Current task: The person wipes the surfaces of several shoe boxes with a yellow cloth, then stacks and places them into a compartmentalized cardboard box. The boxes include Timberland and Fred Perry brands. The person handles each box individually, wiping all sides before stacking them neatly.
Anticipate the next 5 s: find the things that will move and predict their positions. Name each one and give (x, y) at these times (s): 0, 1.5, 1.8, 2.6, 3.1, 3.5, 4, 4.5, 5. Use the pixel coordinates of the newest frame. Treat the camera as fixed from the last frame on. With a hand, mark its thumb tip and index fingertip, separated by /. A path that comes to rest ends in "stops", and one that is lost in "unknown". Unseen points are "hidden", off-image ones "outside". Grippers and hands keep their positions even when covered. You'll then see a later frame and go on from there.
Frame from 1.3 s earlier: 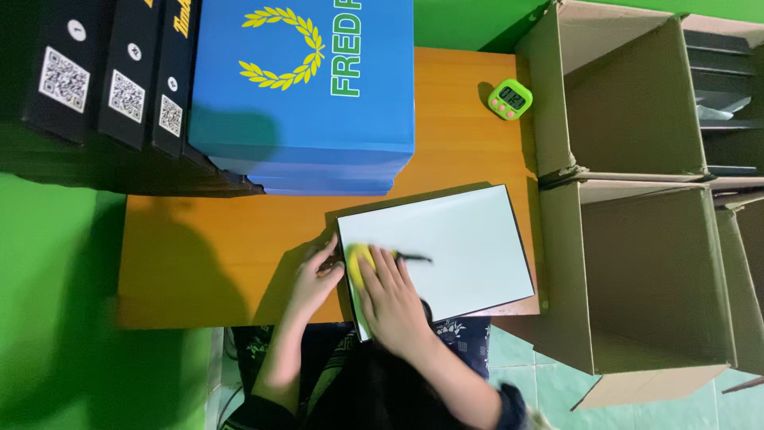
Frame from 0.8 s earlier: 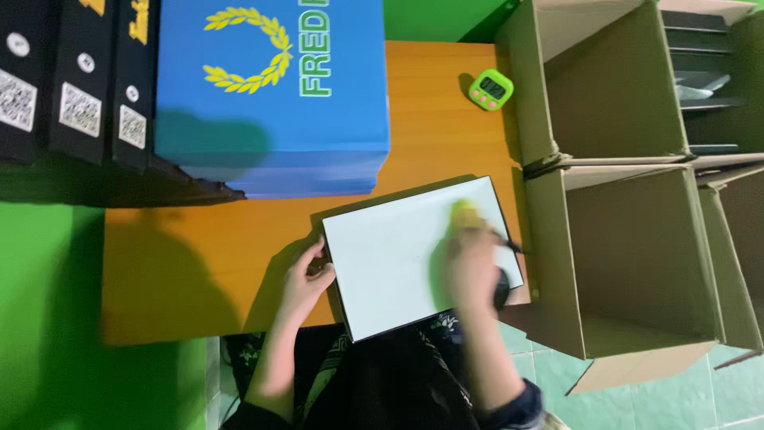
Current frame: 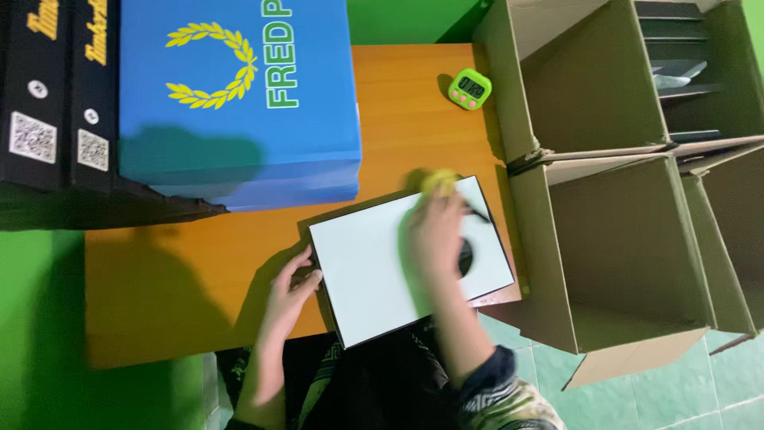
yellow cloth with black trim: (442, 191) (488, 204) (339, 264) (361, 266) (498, 236) (347, 292) (332, 278) (335, 239) (390, 307)
right hand: (421, 209)/(442, 180) (477, 217)/(486, 194) (348, 284)/(342, 261) (367, 298)/(360, 268) (490, 255)/(495, 232) (367, 314)/(347, 296) (351, 306)/(330, 278) (364, 254)/(335, 240) (416, 322)/(392, 309)

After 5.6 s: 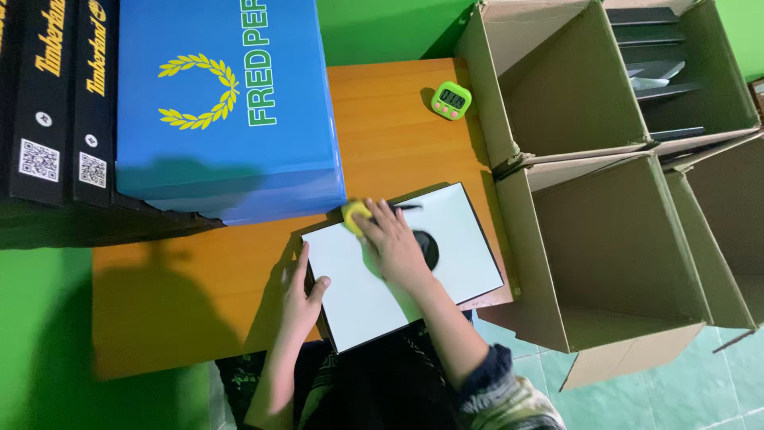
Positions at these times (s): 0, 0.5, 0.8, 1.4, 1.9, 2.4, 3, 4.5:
yellow cloth with black trim: (358, 217) (465, 225) (447, 193) (456, 182) (358, 271) (395, 259) (483, 225) (497, 247)
black Timberland box with white underside: (403, 265) (395, 263) (399, 263) (397, 264) (395, 263) (392, 261) (394, 262) (415, 281)
left hand: (328, 279)/(305, 244) (328, 280)/(308, 245) (329, 279)/(309, 245) (329, 279)/(308, 246) (327, 280)/(308, 247) (324, 277)/(294, 246) (327, 277)/(305, 252) (347, 318)/(331, 289)
right hand: (365, 241)/(354, 216) (460, 248)/(467, 222) (435, 218)/(441, 192) (448, 200)/(462, 174) (370, 298)/(372, 273) (401, 292)/(405, 266) (470, 244)/(489, 220) (499, 256)/(508, 244)

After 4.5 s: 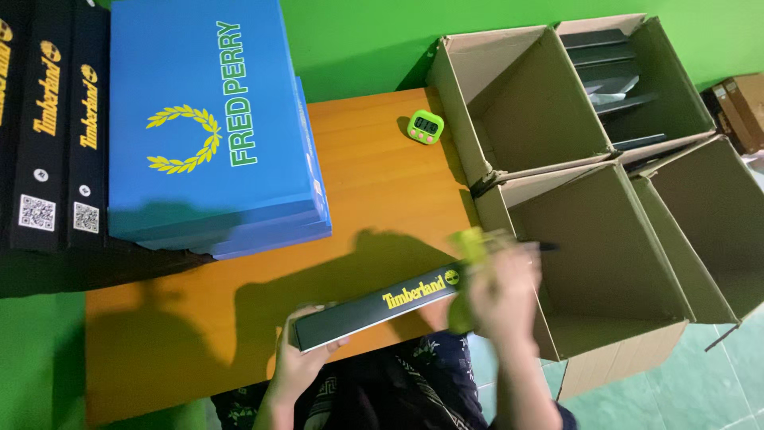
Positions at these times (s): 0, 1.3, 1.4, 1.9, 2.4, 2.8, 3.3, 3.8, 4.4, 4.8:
yellow cloth with black trim: (473, 257) (332, 291) (296, 301) (473, 244) (358, 319) (483, 235) (465, 288) (544, 263) (254, 341) (479, 258)
black Timberland box with white underside: (403, 299) (420, 290) (415, 288) (404, 296) (412, 287) (402, 293) (399, 289) (431, 285) (431, 279) (395, 294)
left hand: (340, 342)/(322, 315) (331, 332)/(322, 312) (330, 330)/(329, 310) (336, 336)/(318, 308) (325, 331)/(318, 306) (333, 334)/(318, 309) (329, 333)/(320, 310) (292, 352)/(256, 290) (307, 318)/(331, 284) (340, 330)/(327, 287)
right hand: (476, 266)/(482, 253) (334, 328)/(321, 291) (289, 346)/(276, 308) (479, 252)/(478, 237) (285, 348)/(268, 314) (496, 241)/(494, 229) (506, 258)/(488, 242) (566, 259)/(559, 237) (251, 377)/(259, 324) (486, 271)/(488, 241)

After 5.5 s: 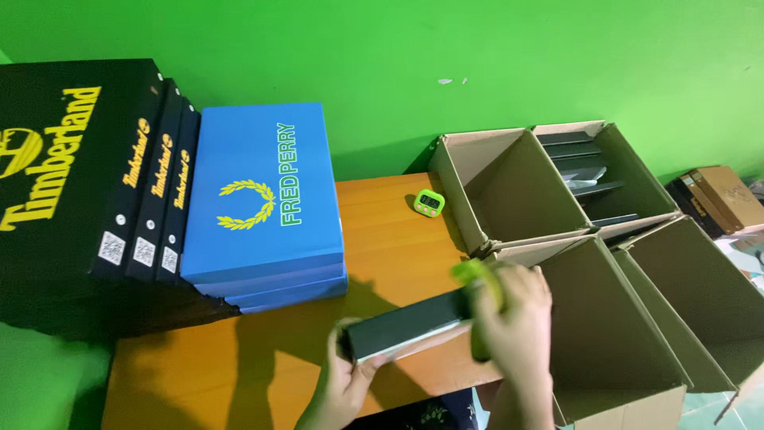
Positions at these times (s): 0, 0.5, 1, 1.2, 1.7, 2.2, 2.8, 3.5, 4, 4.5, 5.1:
yellow cloth with black trim: (479, 287) (430, 344) (488, 302) (468, 301) (379, 330) (508, 315) (549, 322) (423, 289) (436, 275) (463, 297) (522, 352)
black Timberland box with white underside: (413, 326) (414, 315) (425, 331) (415, 332) (438, 320) (419, 332) (403, 329) (400, 335) (405, 342) (404, 348) (396, 378)
left hand: (376, 356)/(360, 321) (363, 345)/(345, 313) (336, 392)/(302, 328) (348, 367)/(330, 321) (347, 365)/(317, 325) (355, 372)/(338, 339) (350, 408)/(362, 378) (357, 421)/(328, 353) (358, 424)/(328, 365) (353, 378)/(327, 361) (290, 391)/(305, 357)
right hand: (479, 278)/(487, 274) (461, 311)/(441, 301) (494, 295)/(498, 292) (476, 296)/(481, 287) (380, 336)/(391, 319) (540, 299)/(514, 281) (577, 300)/(561, 287) (408, 303)/(430, 280) (430, 287)/(440, 264) (457, 297)/(472, 283) (504, 355)/(505, 304)

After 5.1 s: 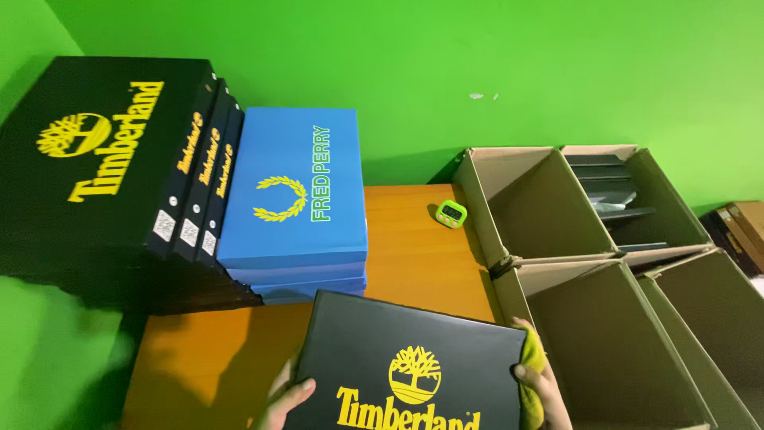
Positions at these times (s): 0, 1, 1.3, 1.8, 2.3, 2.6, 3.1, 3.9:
yellow cloth with black trim: (531, 370) (236, 225) (303, 105) (317, 129) (309, 308) (287, 354) (323, 328) (323, 328)
black Timberland box with white underside: (408, 380) (165, 142) (223, 168) (114, 177) (106, 152) (86, 137) stops
left hand: (307, 382)/(321, 352) (173, 314)/(90, 280) (42, 341)/outside (154, 259)/(43, 264) (198, 228)/(102, 212) (192, 242)/(56, 249) (274, 304)/(252, 291) (284, 312)/(265, 307)
right hand: (515, 369)/(518, 320) (264, 182)/(313, 152) (298, 84)/(291, 87) (338, 76)/(336, 80) (309, 333)/(321, 270) (301, 357)/(302, 315) (389, 241)/(378, 224) (371, 268)/(354, 259)

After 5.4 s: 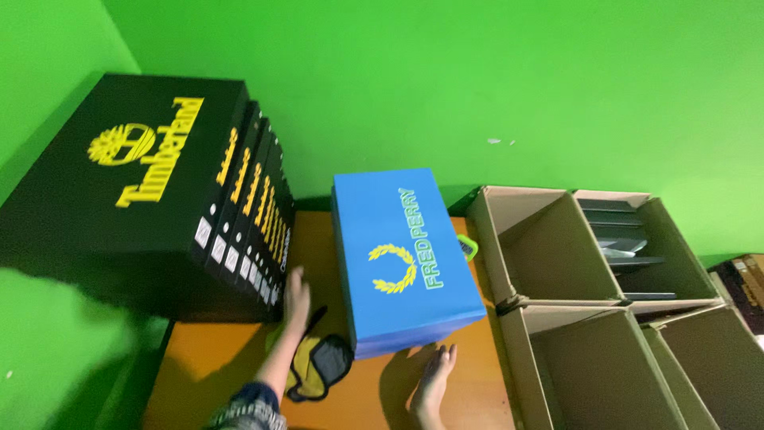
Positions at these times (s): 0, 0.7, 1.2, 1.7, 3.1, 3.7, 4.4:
stack of blue Fred Perry boxes: (403, 253) (418, 278) (432, 282) (416, 279) (421, 290) (409, 295) (431, 308)
left hand: (307, 278)/(302, 261) (325, 244)/(331, 240) (323, 235)/(325, 239) (323, 246)/(333, 250) (300, 316)/(315, 312) (290, 301)/(307, 279) (325, 303)/(341, 296)
right hand: (449, 355)/(455, 345) (464, 346)/(447, 333) (468, 362)/(460, 347) (441, 363)/(449, 352) (531, 303)/(495, 280) (530, 302)/(502, 280) (527, 335)/(501, 327)

